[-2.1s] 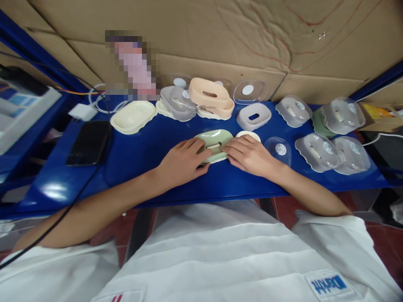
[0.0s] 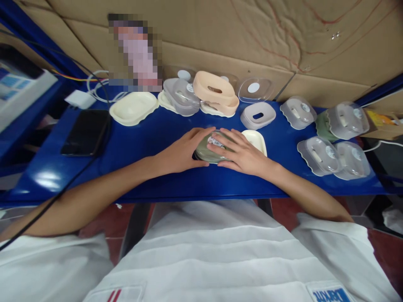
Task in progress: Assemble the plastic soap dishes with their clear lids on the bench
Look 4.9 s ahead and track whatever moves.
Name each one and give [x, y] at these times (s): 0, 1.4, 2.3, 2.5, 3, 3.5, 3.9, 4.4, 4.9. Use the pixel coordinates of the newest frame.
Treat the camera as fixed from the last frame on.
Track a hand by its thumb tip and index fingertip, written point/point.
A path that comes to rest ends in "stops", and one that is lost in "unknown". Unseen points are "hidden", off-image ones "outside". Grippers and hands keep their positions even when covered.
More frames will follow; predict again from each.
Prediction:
green soap dish: [213, 148] [221, 138] [271, 118] stops
clear lid with sticker: [214, 144] [221, 132] [272, 112] stops
cream soap dish base: [254, 146] [254, 146] [251, 157] [227, 155] [230, 166] [223, 155] [222, 155] [220, 155] [219, 156]
grey slotted soap tray: [258, 116] hidden [217, 126] [223, 122] [232, 153] [224, 140] [222, 143] [219, 143] [218, 143]
clear lid with sticker: [254, 89] [254, 89] [254, 89] [254, 89] [254, 89] [254, 89] [254, 89] [254, 89] [252, 100]
left hand: [211, 165]/[216, 128] [218, 159]/[211, 116] [205, 141]/[206, 138] [205, 141]/[206, 135] [211, 161]/[221, 157] [211, 154]/[217, 144] [209, 153]/[216, 147] [210, 155]/[213, 151] [211, 154]/[219, 140]
right hand: [219, 165]/[205, 150] [232, 161]/[241, 128] [245, 155]/[248, 151] [238, 158]/[226, 153] [230, 176]/[225, 157] [230, 158]/[220, 147] [225, 167]/[216, 149] [248, 116]/[240, 102] [255, 100]/[255, 102]

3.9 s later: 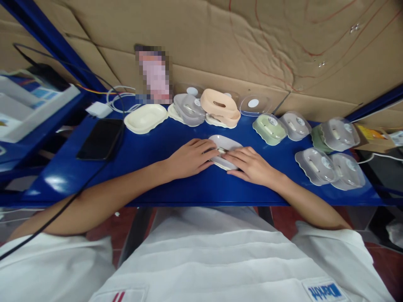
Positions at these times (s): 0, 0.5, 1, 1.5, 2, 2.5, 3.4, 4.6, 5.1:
grey slotted soap tray: [225, 151] [221, 151] [221, 151] [217, 151] [235, 149] [257, 130] stops
clear lid with sticker: [254, 105] [254, 105] [252, 114] [217, 147] [235, 145] [258, 126] stops
peach slotted soap tray: [219, 103] [219, 103] [219, 103] [219, 103] [219, 103] [216, 103] [215, 150] [214, 145] [213, 145]
cream soap dish base: [221, 124] [221, 124] [221, 124] [221, 124] [221, 124] [221, 124] [217, 122] [215, 156] [216, 156]
left hand: [212, 161]/[218, 155] [213, 162]/[216, 159] [214, 162]/[221, 148] [214, 168]/[216, 134] [214, 163]/[217, 135] [212, 158]/[217, 135] [207, 160]/[211, 155] stops
right hand: [227, 174]/[219, 157] [248, 127]/[241, 115] [254, 114]/[255, 115] [228, 164]/[214, 154] [237, 161]/[231, 148] [228, 122]/[224, 107] [222, 129]/[215, 119] [225, 155]/[216, 141] [222, 130]/[217, 116]

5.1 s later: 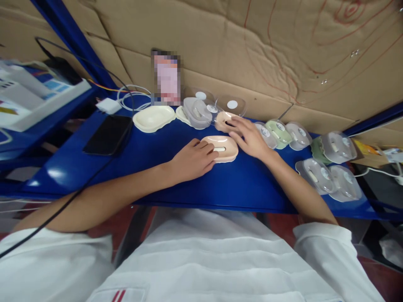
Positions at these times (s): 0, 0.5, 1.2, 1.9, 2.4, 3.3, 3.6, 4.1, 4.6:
peach slotted soap tray: [219, 148] [222, 150] [223, 150] [220, 149] [224, 146] [285, 125] stops
peach slotted soap tray: [227, 122] [227, 122] [227, 122] [227, 122] [227, 122] [222, 132] [227, 145] [243, 144] [235, 149]
clear lid with sticker: [205, 109] [226, 112] [229, 133] [221, 146] [224, 142] [287, 122] stops
cream soap dish base: [183, 115] [183, 115] [183, 115] [183, 115] [183, 115] [183, 115] [183, 114] [191, 123] [211, 152]
left hand: [214, 159]/[215, 157] [214, 159]/[213, 158] [215, 159]/[222, 137] [215, 160]/[221, 140] [219, 155]/[219, 135] [215, 155]/[219, 136] [201, 137]/[208, 123] [196, 136]/[202, 132] [212, 166]/[216, 167]
right hand: [228, 134]/[224, 121] [221, 125]/[223, 111] [230, 147]/[224, 132] [225, 163]/[216, 148] [229, 160]/[222, 144] [229, 143]/[224, 139] [232, 155]/[228, 147] [237, 152]/[235, 140] [231, 157]/[226, 145]

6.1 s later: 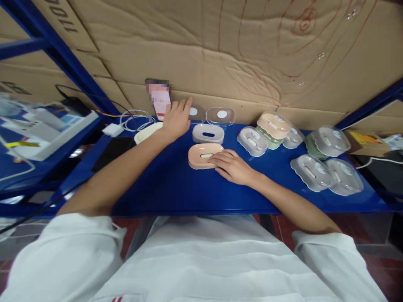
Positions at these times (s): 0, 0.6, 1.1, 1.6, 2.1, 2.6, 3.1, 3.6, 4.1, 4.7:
peach slotted soap tray: [206, 156] [210, 161] [206, 176] [206, 166] [206, 165] [205, 160] [209, 163] [211, 162] [216, 159] [194, 130]
grey slotted soap tray: [208, 134] [208, 134] [208, 134] [208, 134] [208, 134] [208, 134] [208, 134] [208, 134] [200, 137] [206, 166]
clear lid with sticker: [192, 112] [211, 155] [207, 163] [206, 161] [205, 160] [206, 156] [209, 159] [210, 158] [216, 155] [194, 126]
left hand: [190, 121]/[192, 101] [201, 153]/[204, 153] [204, 195]/[218, 162] [204, 175]/[215, 160] [208, 174]/[218, 160] [210, 168]/[219, 154] [213, 171]/[219, 156] [213, 170]/[218, 154] [194, 145]/[195, 137] [202, 182]/[201, 172]
right hand: [215, 169]/[207, 163] [218, 163]/[217, 142] [216, 169]/[210, 156] [214, 178]/[209, 151] [217, 173]/[210, 151] [217, 167]/[210, 147] [216, 173]/[212, 146] [216, 172]/[211, 147] [223, 171]/[219, 149] [218, 125]/[218, 115]

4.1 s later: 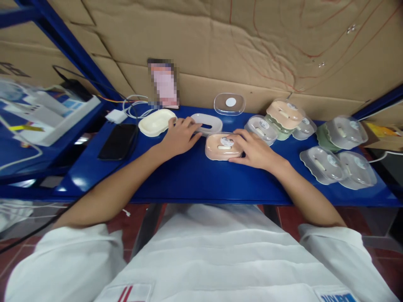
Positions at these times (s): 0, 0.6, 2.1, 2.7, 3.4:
peach slotted soap tray: [224, 148] [200, 116] stops
grey slotted soap tray: [206, 125] [211, 155] [227, 140] [211, 152] [208, 147]
clear lid with sticker: [224, 143] [201, 112] stops
clear lid with sticker: [230, 103] [229, 103] [230, 132] [230, 132] [226, 130]
cream soap dish base: [157, 122] [157, 122] [198, 143] [211, 162] [209, 157]
left hand: [200, 133]/[200, 125] [208, 171]/[206, 162] [192, 156]/[196, 159] [201, 166]/[210, 162] [201, 160]/[208, 133]
right hand: [229, 160]/[226, 138] [226, 112]/[225, 101] [233, 147]/[230, 143] [219, 164]/[212, 161] [234, 140]/[229, 129]

